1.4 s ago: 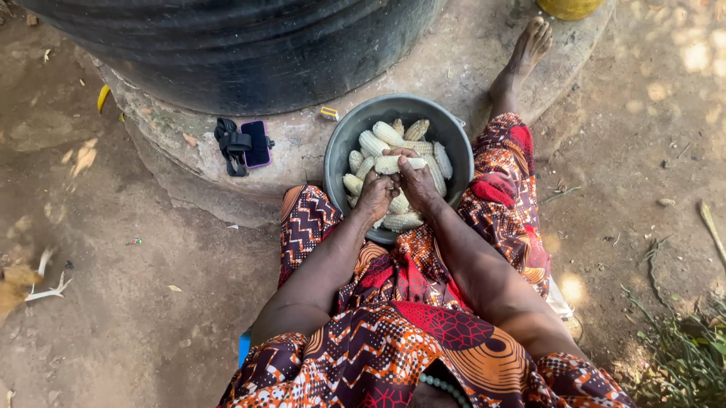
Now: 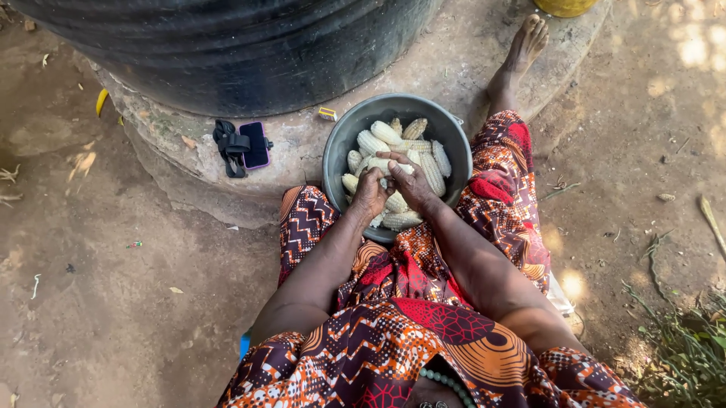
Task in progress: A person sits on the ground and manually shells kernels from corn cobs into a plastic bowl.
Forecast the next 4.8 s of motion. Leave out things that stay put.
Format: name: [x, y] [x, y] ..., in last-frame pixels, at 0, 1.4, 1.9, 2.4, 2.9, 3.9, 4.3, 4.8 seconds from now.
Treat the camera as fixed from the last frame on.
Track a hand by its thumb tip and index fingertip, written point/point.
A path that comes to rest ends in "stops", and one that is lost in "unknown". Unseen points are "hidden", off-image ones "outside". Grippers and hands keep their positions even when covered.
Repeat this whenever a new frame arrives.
left hand: [384, 171]/[384, 169] [396, 167]/[390, 175] [396, 181]/[393, 186] [390, 164]/[392, 173] [383, 165]/[389, 170] [380, 161]/[385, 172] stops
right hand: [390, 160]/[383, 152] [398, 153]/[387, 149] [404, 150]/[389, 149] [400, 157]/[391, 147] [395, 159]/[389, 149] [391, 159]/[385, 150] [385, 165]/[382, 154] [393, 158]/[388, 151]

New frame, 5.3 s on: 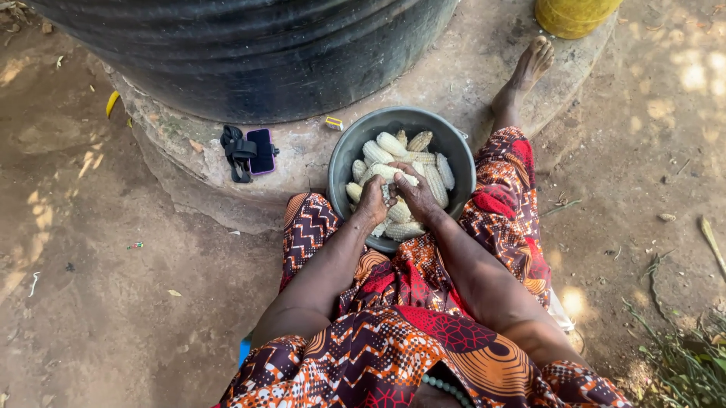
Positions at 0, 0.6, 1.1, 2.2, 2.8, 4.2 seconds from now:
white corn cob: [394, 175] [398, 173] [402, 170] [400, 172] [404, 173] [410, 170]
right hand: [395, 171]/[391, 163] [400, 167]/[393, 161] [405, 164]/[398, 158] [402, 165]/[395, 159] [407, 163]/[399, 161] [417, 159]/[405, 159]

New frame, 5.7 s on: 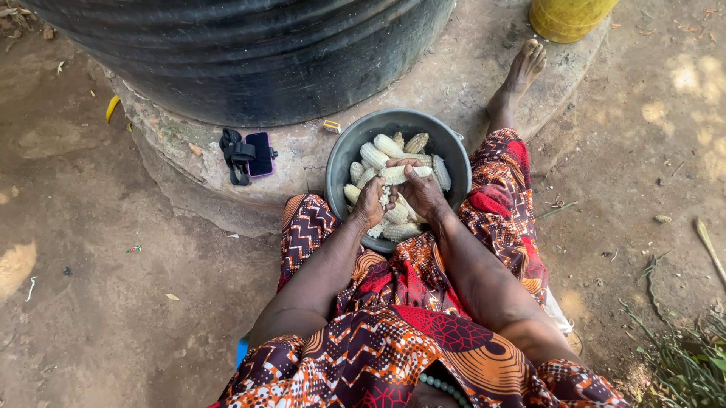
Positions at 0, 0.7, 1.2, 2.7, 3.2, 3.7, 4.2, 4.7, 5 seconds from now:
left hand: [383, 177]/[384, 180] [383, 183]/[390, 181] [386, 177]/[390, 183] [388, 185]/[389, 181] [389, 179]/[389, 180] [389, 196]/[388, 184] [387, 184]/[384, 179] [392, 180]/[387, 178] [390, 189]/[384, 178]
right hand: [407, 165]/[400, 163] [399, 170]/[394, 166] [405, 167]/[397, 164] [398, 166]/[391, 169] [403, 162]/[393, 166] [397, 164]/[389, 165] stops

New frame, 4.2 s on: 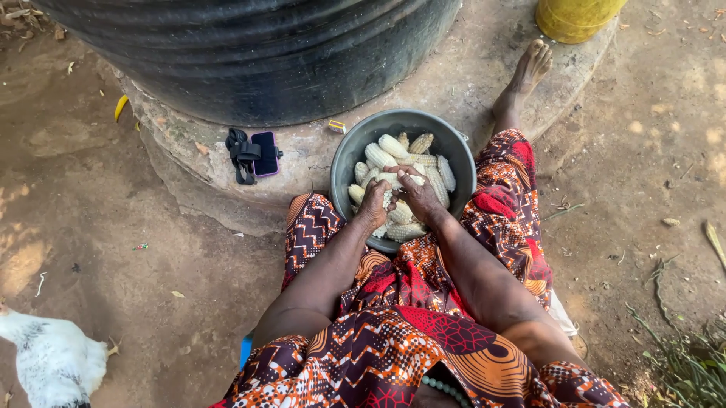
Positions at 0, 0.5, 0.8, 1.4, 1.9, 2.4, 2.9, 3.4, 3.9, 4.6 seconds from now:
left hand: [391, 184]/[388, 180] [396, 180]/[391, 178] [394, 190]/[388, 179] [396, 184]/[387, 178] [397, 188]/[386, 178] [401, 177]/[396, 179] [396, 197]/[382, 178] [392, 180]/[387, 179] [389, 187]/[385, 180] [397, 174]/[400, 190]

